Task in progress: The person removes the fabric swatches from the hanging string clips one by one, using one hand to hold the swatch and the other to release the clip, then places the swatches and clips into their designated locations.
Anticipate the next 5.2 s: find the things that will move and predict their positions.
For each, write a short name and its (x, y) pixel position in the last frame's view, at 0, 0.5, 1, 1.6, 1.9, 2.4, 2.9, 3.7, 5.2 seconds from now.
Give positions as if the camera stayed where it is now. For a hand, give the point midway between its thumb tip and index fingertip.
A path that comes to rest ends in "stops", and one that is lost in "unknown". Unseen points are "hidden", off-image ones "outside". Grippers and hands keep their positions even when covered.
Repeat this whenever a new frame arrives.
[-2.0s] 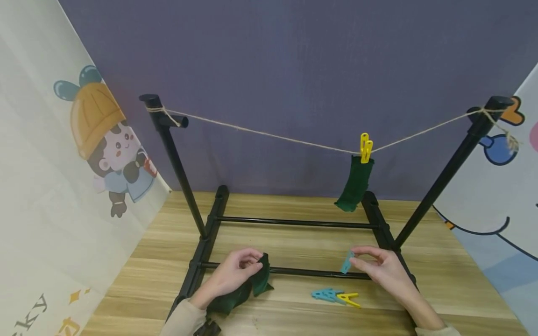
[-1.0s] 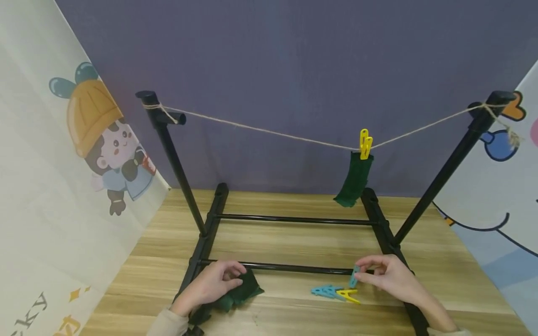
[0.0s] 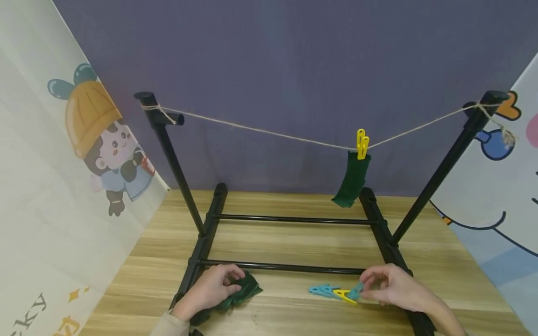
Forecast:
blue clothespin: (356, 292) (348, 296) (343, 296) stops
yellow clothespin: (343, 295) (332, 294) (327, 293) stops
blue clothespin: (319, 290) (308, 289) (303, 288) stops
blue clothespin: (330, 292) (320, 291) (314, 290) stops
left hand: (244, 288) (244, 288) (245, 287) (245, 273) (250, 264) (254, 255) (265, 249) (286, 238) (308, 225)
right hand: (366, 293) (361, 302) (355, 301) (355, 280) (356, 272) (358, 258) (366, 243) (371, 223) (379, 169)

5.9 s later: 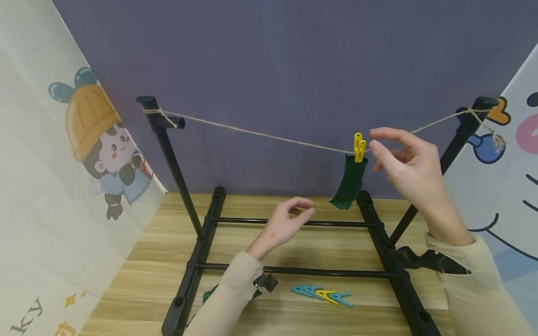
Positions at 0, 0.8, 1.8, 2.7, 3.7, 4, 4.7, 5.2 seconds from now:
dark green fabric swatch: (351, 183) (351, 183) (351, 190) (346, 191) (327, 199) (324, 203) (317, 207) (316, 219)
left hand: (317, 209) (335, 199) (357, 179) (349, 176) (331, 185) (327, 190) (319, 195) (314, 202)
right hand: (375, 140) (365, 136) (370, 141) (370, 143) (380, 133) (382, 135) (380, 144) (376, 151)

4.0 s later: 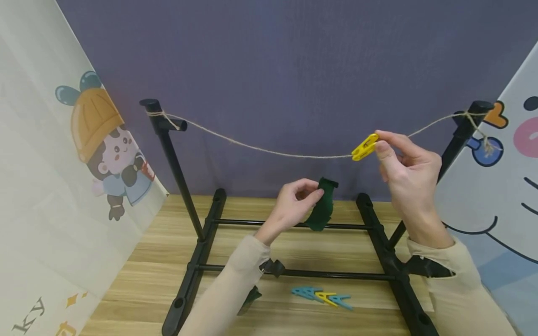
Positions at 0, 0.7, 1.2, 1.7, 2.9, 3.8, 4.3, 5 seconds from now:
dark green fabric swatch: (323, 204) (316, 209) (315, 220) (306, 224) (298, 238) (296, 247) (291, 253) (285, 255)
yellow clothespin: (365, 147) (363, 155) (362, 158) (358, 172) (353, 190) (349, 205) (352, 217) (351, 232)
left hand: (326, 192) (318, 197) (313, 204) (307, 209) (299, 224) (296, 236) (292, 240) (287, 247)
right hand: (380, 138) (377, 147) (373, 153) (369, 164) (361, 183) (358, 199) (359, 211) (357, 227)

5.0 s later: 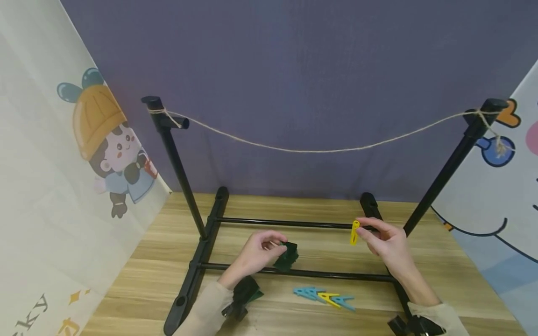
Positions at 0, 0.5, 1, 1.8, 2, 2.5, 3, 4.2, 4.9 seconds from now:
dark green fabric swatch: (288, 256) (284, 257) (280, 257) (274, 259) (274, 260) (274, 260) (274, 260) (268, 266) (257, 276)
yellow clothespin: (355, 232) (354, 246) (349, 259) (333, 277) (327, 289) (322, 306) (319, 311) stops
left hand: (290, 247) (286, 251) (282, 251) (276, 250) (276, 250) (277, 251) (277, 250) (271, 251) (265, 262)
right hand: (362, 227) (358, 239) (353, 253) (343, 276) (338, 289) (334, 310) (334, 317) (332, 311) (332, 305)

